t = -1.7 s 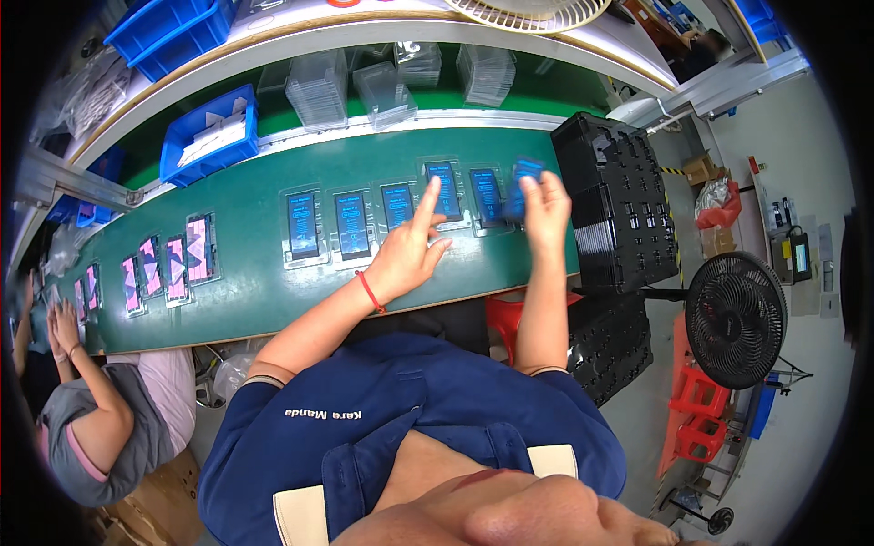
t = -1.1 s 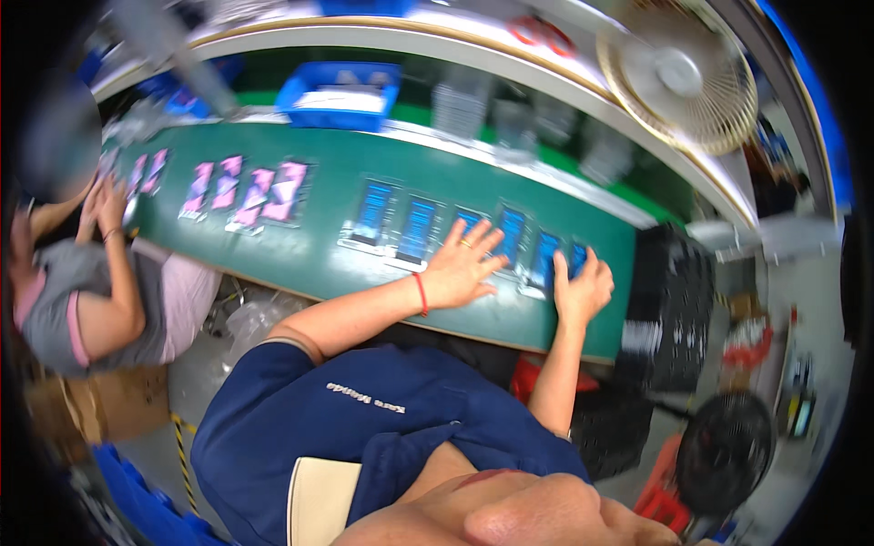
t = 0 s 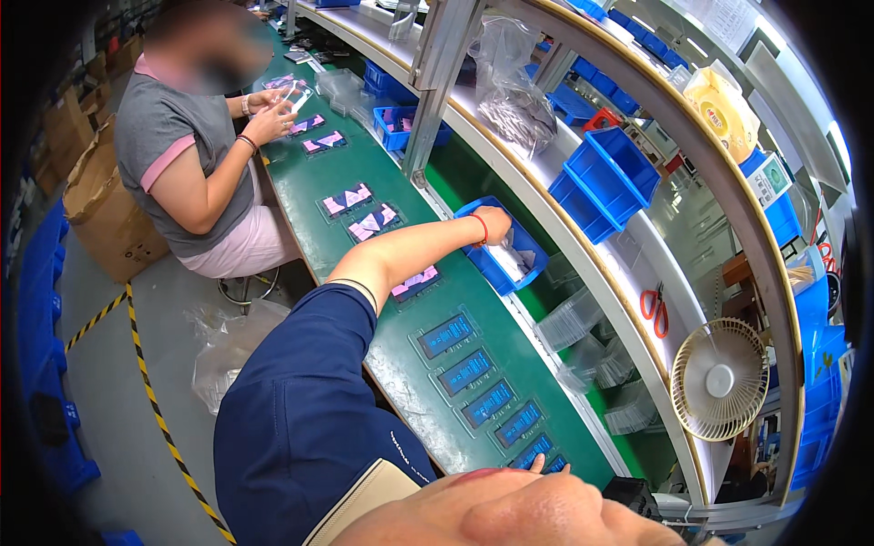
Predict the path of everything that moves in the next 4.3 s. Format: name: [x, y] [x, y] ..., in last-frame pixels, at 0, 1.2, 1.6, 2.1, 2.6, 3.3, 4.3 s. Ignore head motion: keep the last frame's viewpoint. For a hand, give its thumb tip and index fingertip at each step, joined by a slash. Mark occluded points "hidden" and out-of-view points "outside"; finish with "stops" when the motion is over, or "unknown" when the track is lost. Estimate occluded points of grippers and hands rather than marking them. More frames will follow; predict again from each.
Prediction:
bunch of white paper triangles: hidden [478, 306] [425, 306] [443, 337] [455, 346] [482, 407] [492, 439]
left hand: [493, 233]/[496, 233] [477, 302]/[482, 302] [429, 303]/[431, 303] [451, 338]/[453, 337] [459, 346]/[462, 345] [490, 419]/[512, 390] [494, 459]/[520, 436]
right hand: [539, 458]/[569, 470] [495, 324]/[511, 321] [468, 320]/[472, 315] [459, 336]/[466, 332] [484, 361]/[494, 355] [494, 406]/[502, 403] [494, 443]/[498, 440]

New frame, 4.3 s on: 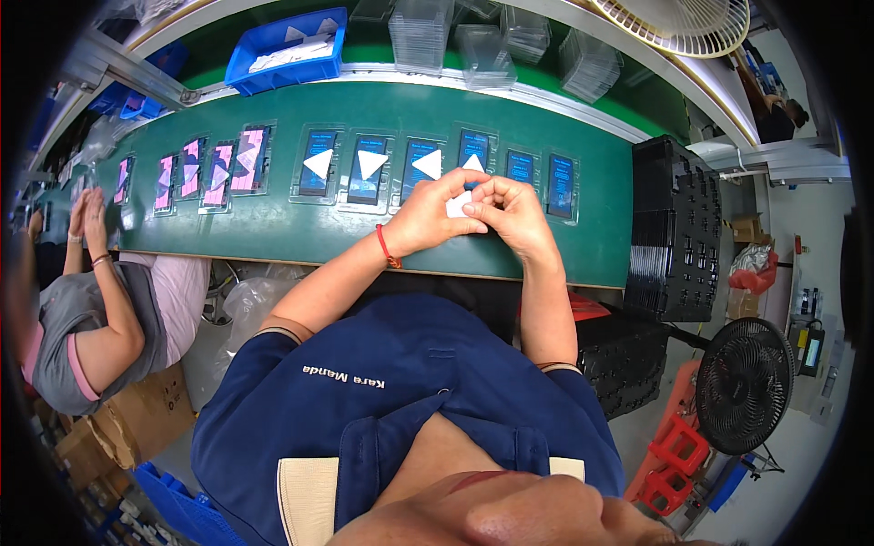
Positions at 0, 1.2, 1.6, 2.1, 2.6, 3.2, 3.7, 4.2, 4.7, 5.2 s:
stack of pink and purple film sheets: hidden hidden hidden hidden hidden hidden [137, 113] [237, 107] [309, 172] [243, 204]
left hand: [482, 222]/[484, 179] [311, 39]/[307, 27] [140, 111]/[139, 108] [163, 81]/[159, 87] [164, 78]/[163, 84] [158, 76]/[157, 77] [132, 110]/[134, 111] [248, 142]/[245, 136] [290, 191]/[306, 170] [254, 218]/[249, 207]
right hand: [467, 207]/[469, 200] [551, 191]/[578, 161] [545, 185]/[569, 160] [537, 195]/[567, 172] [538, 195]/[568, 172] [534, 195]/[566, 173] [549, 177]/[581, 161] [297, 106]/[304, 81] [312, 155]/[315, 133] [302, 154]/[301, 122]

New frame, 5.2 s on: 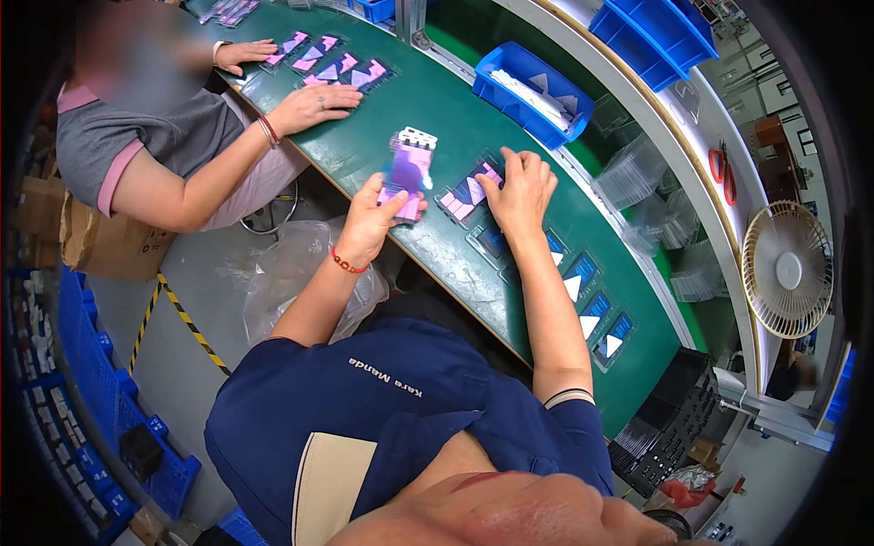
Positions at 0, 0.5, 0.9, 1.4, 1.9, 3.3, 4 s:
stack of pink and purple film sheets: [407, 173] [443, 182] [485, 209] [507, 215] [524, 221] hidden hidden
left hand: [408, 194]/[408, 179] [444, 200]/[445, 188] [486, 236]/[484, 214] [503, 237]/[503, 224] [519, 246]/[520, 235] [448, 76]/[445, 66] outside
right hand: [481, 179]/[501, 155] [515, 205]/[531, 183] [513, 213]/[534, 197] [540, 254]/[566, 234] [584, 271]/[606, 256] [602, 320]/[622, 324] [589, 336]/[628, 328]

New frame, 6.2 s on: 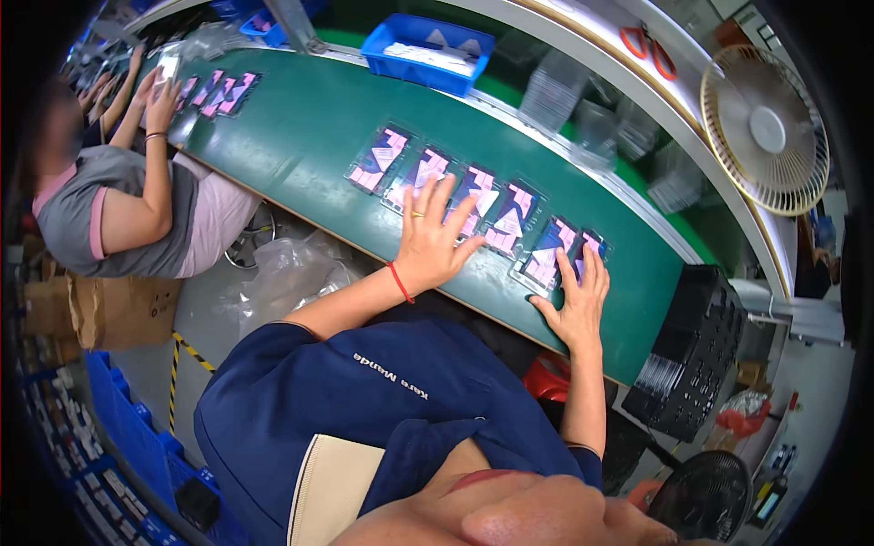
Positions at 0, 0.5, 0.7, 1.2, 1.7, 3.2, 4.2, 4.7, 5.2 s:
phone screen in clear tray: [378, 158] [284, 126] [261, 122] [249, 121] stops
phone screen in clear tray: [421, 179] [318, 136] [291, 129] [271, 134] stops
phone screen in clear tray: [471, 198] [348, 155] [315, 145] [307, 143] stops
phone screen in clear tray: [511, 218] [391, 159] [359, 143] [349, 138] stops
phone screen in clear tray: [549, 253] [445, 191] [412, 166] [401, 155] [400, 157] [402, 152] [403, 149] [395, 149] [395, 149]
phone screen in clear tray: [586, 255] [487, 189] [453, 160] [441, 155] stops
left hand: [482, 247]/[478, 205] [308, 139]/[280, 128] [284, 127]/[263, 121] [399, 190]/[396, 166] [391, 173]/[381, 147] [407, 195]/[406, 170] [408, 189]/[398, 167] [417, 194]/[408, 168] [543, 276]/[545, 257]
right hand: [530, 298]/[560, 250] [439, 236]/[458, 189] [412, 209]/[426, 164] [402, 201]/[420, 150] [405, 200]/[435, 154] [425, 192]/[427, 172] [436, 192]/[436, 174] [504, 203]/[515, 179] [684, 348]/[701, 347]

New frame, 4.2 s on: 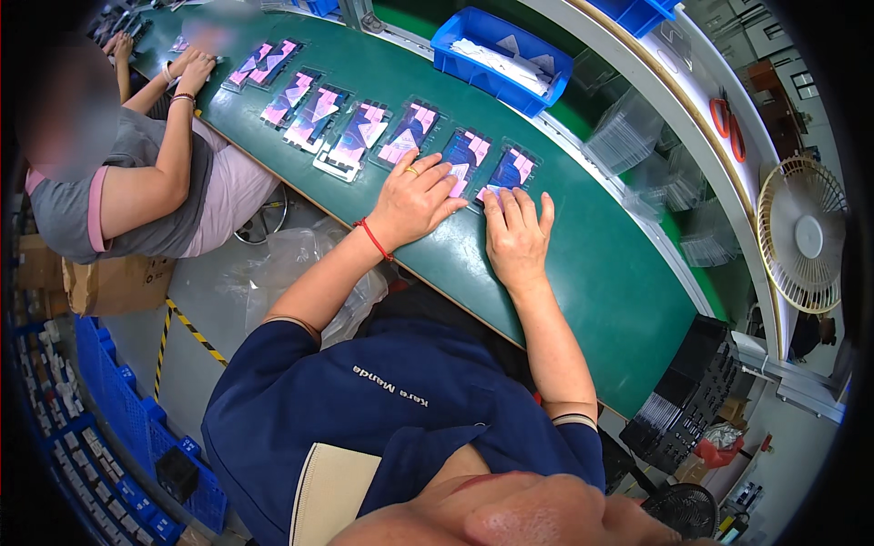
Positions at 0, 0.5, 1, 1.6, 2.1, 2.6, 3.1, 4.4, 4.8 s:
left hand: [461, 204]/[454, 178] [473, 214]/[469, 185] [581, 317]/[586, 298] [567, 313]/[561, 302] [549, 297]/[552, 296] [547, 293]/[550, 292] [546, 291]/[549, 288] [361, 150]/[301, 140] [285, 103]/[246, 120]
right hand: [491, 213]/[493, 194] [559, 239]/[576, 218] [681, 387]/[696, 389] [699, 439]/[706, 446] [607, 468]/[601, 476] [598, 449]/[598, 459] [599, 447]/[599, 459] [549, 200]/[541, 189] [524, 179]/[516, 185]

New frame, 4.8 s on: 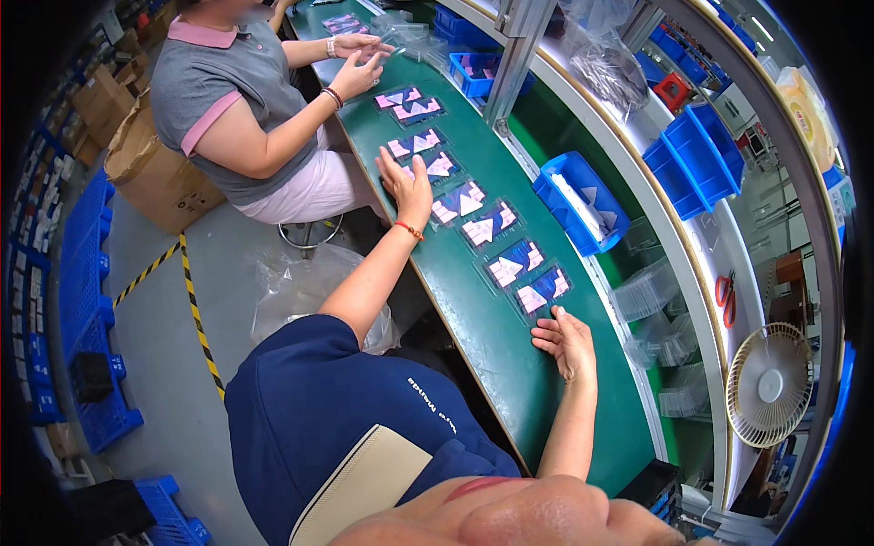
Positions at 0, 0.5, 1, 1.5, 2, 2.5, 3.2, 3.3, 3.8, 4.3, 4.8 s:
phone screen in clear tray: [414, 143] [411, 128] [396, 122] stops
phone screen in clear tray: [433, 168] [430, 145] [413, 141] stops
phone screen in clear tray: [457, 202] [453, 176] [439, 168] stops
phone screen in clear tray: [489, 222] [472, 202] [461, 191] stops
phone screen in clear tray: [515, 263] [495, 241] [483, 229] stops
phone screen in clear tray: [542, 289] [521, 269] [511, 255] stops
small stack of clear plastic trays: hidden hidden [650, 342] [649, 340] [602, 397] [613, 413] [602, 405] [608, 414] [601, 417] [567, 375] [575, 400]
left hand: [419, 158]/[379, 148] [413, 131]/[380, 124] [458, 183]/[434, 151] [576, 393]/[586, 380] [591, 406]/[586, 405] [565, 375]/[564, 363] [588, 412]/[583, 420] [594, 417]/[588, 424] [581, 401]/[587, 390] [551, 370]/[553, 371] [539, 355]/[531, 356]
right hand: [560, 308]/[549, 310] [538, 283]/[525, 292] [593, 333]/[616, 332] [628, 352]/[661, 355] [575, 413]/[601, 401] [583, 427]/[608, 414] [577, 416]/[598, 405] [587, 424]/[605, 414] [590, 434]/[613, 436] [547, 377]/[582, 370] [589, 376]/[613, 383]

